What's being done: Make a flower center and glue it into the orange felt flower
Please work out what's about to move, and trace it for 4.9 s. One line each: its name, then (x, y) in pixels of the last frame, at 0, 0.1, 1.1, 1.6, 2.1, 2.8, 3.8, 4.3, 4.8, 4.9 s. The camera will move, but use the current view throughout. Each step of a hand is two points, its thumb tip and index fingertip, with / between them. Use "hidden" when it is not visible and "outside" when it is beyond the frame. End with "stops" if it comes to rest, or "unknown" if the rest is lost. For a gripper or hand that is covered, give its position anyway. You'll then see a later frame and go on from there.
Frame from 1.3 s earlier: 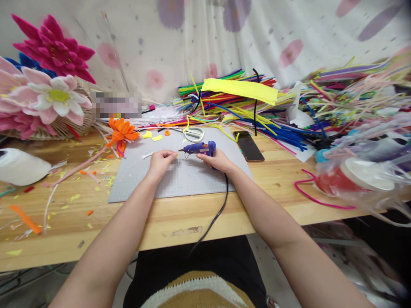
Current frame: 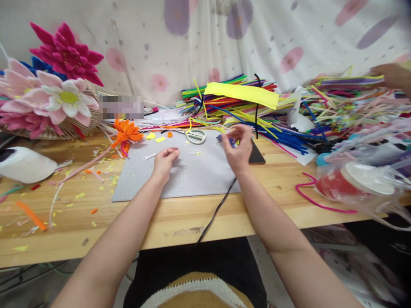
small yellow-tipped flower center: (178, 151) (180, 151) (184, 154) (180, 153) (181, 156) (193, 142) (205, 141) (207, 140) (200, 144) (201, 144)
left hand: (181, 151)/(177, 154) (183, 153)/(179, 155) (187, 154)/(185, 153) (183, 151)/(180, 154) (184, 154)/(182, 155) (179, 150)/(175, 152) (180, 152)/(183, 155) (193, 155)/(194, 152) (188, 155)/(191, 152) (176, 151)/(180, 153)
right hand: (220, 136)/(229, 127) (191, 153)/(198, 139) (182, 158)/(183, 147) (186, 149)/(189, 148) (179, 160)/(182, 160) (195, 143)/(194, 143) (205, 141)/(205, 140) (206, 140)/(207, 140) (201, 147)/(199, 144) (203, 148)/(200, 144)

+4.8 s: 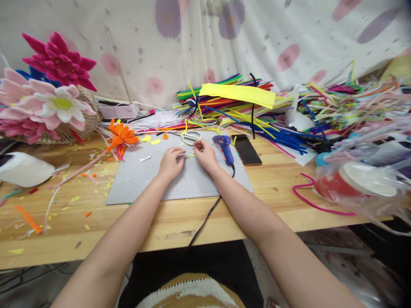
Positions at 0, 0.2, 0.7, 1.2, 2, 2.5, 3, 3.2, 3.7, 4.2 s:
small yellow-tipped flower center: (195, 145) (195, 146) (197, 146) (197, 145) (196, 143) (196, 144) (197, 144) (195, 146) (194, 149) (185, 155)
left hand: (182, 157)/(186, 154) (170, 154)/(174, 155) (161, 147)/(156, 144) (141, 151)/(134, 134) (144, 158)/(142, 150) unknown
right hand: (196, 149)/(194, 146) (197, 150)/(194, 146) (198, 148)/(196, 144) (197, 146)/(196, 145) (197, 146)/(197, 144) (197, 147)/(196, 145) (197, 147)/(196, 145) (197, 151)/(194, 148) (199, 155)/(193, 151) (187, 159)/(183, 151)

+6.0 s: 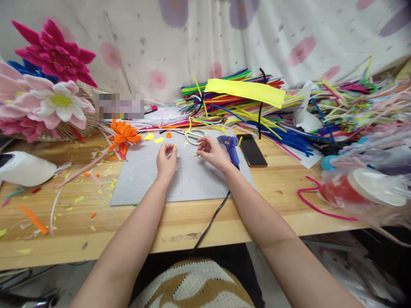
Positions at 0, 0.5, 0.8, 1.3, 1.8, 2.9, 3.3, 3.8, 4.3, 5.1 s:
small yellow-tipped flower center: (198, 153) (190, 156) (192, 156) (190, 156) (192, 155) (185, 151) (189, 153) (193, 156) (185, 151) (187, 153)
left hand: (175, 147)/(174, 147) (188, 157)/(188, 157) (189, 159)/(191, 158) (190, 159)/(191, 159) (191, 158)/(192, 156) (184, 152)/(183, 154) (187, 153)/(188, 154) (190, 157)/(192, 158) (184, 153)/(185, 154) (186, 154)/(187, 155)
right hand: (198, 153)/(197, 144) (191, 157)/(192, 146) (192, 157)/(193, 145) (191, 156)/(193, 145) (191, 154)/(195, 144) (197, 157)/(191, 150) (194, 158)/(191, 145) (193, 154)/(195, 142) (193, 161)/(191, 151) (191, 159)/(191, 150)

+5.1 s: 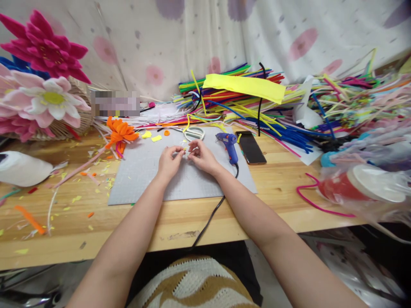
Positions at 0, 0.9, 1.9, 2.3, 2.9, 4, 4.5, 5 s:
small yellow-tipped flower center: (185, 151) (190, 155) (184, 149) (175, 145) (186, 153) (186, 154) (188, 153) (178, 145)
left hand: (184, 152)/(185, 153) (188, 155)/(188, 155) (183, 150)/(182, 151) (174, 147)/(173, 147) (185, 154)/(185, 156) (186, 156)/(189, 156) (189, 156)/(191, 155) (178, 148)/(179, 149)
right hand: (189, 157)/(189, 148) (193, 154)/(195, 142) (189, 158)/(184, 151) (190, 159)/(183, 148) (189, 154)/(190, 142) (185, 155)/(189, 143) (186, 152)/(192, 142) (198, 147)/(201, 141)

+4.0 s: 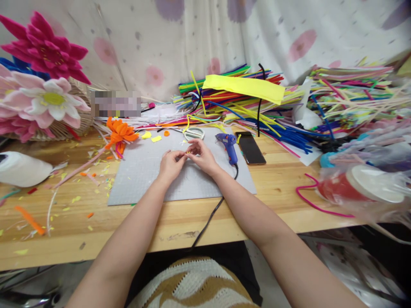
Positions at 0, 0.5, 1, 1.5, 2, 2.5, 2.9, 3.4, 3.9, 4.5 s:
small yellow-tipped flower center: (186, 154) (188, 153) (178, 146) (167, 144) (185, 153) (188, 153) (190, 154) (189, 153) (188, 154) (192, 150)
left hand: (186, 156)/(188, 157) (189, 156)/(191, 156) (178, 148)/(179, 150) (167, 144)/(168, 146) (184, 155)/(186, 155) (187, 156)/(189, 156) (187, 157)/(189, 157) (189, 157)/(190, 159) (189, 157)/(189, 159) (166, 146)/(166, 147)
right hand: (185, 156)/(189, 143) (186, 152)/(192, 143) (198, 148)/(200, 141) (195, 152)/(193, 145) (191, 158)/(188, 145) (190, 157)/(190, 144) (192, 155)/(192, 142) (190, 154)/(191, 143) (187, 153)/(192, 144) (193, 147)/(198, 141)

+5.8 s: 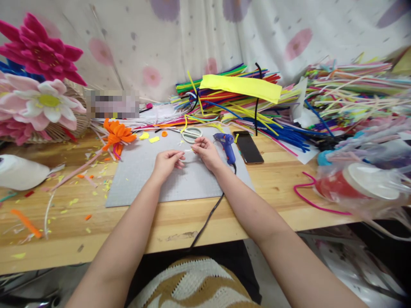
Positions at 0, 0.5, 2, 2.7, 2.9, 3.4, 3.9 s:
white-handled scissors: (189, 133) (189, 133) (189, 133) (186, 134) (185, 135) (187, 139) (157, 158)
small yellow-tipped flower center: (189, 151) (188, 154) (186, 154) (170, 146) (161, 152) (142, 148) (131, 152)
left hand: (185, 152)/(183, 154) (142, 139)/(145, 143) (187, 157)/(188, 159) (171, 148)/(173, 150) (163, 153)/(164, 155) (145, 151)/(145, 151) (134, 156)/(137, 155)
right hand: (191, 147)/(196, 141) (190, 149)/(194, 143) (186, 152)/(190, 145) (194, 136)/(190, 131) (191, 135)/(189, 133) (184, 142)/(188, 142) (148, 169)/(155, 163)

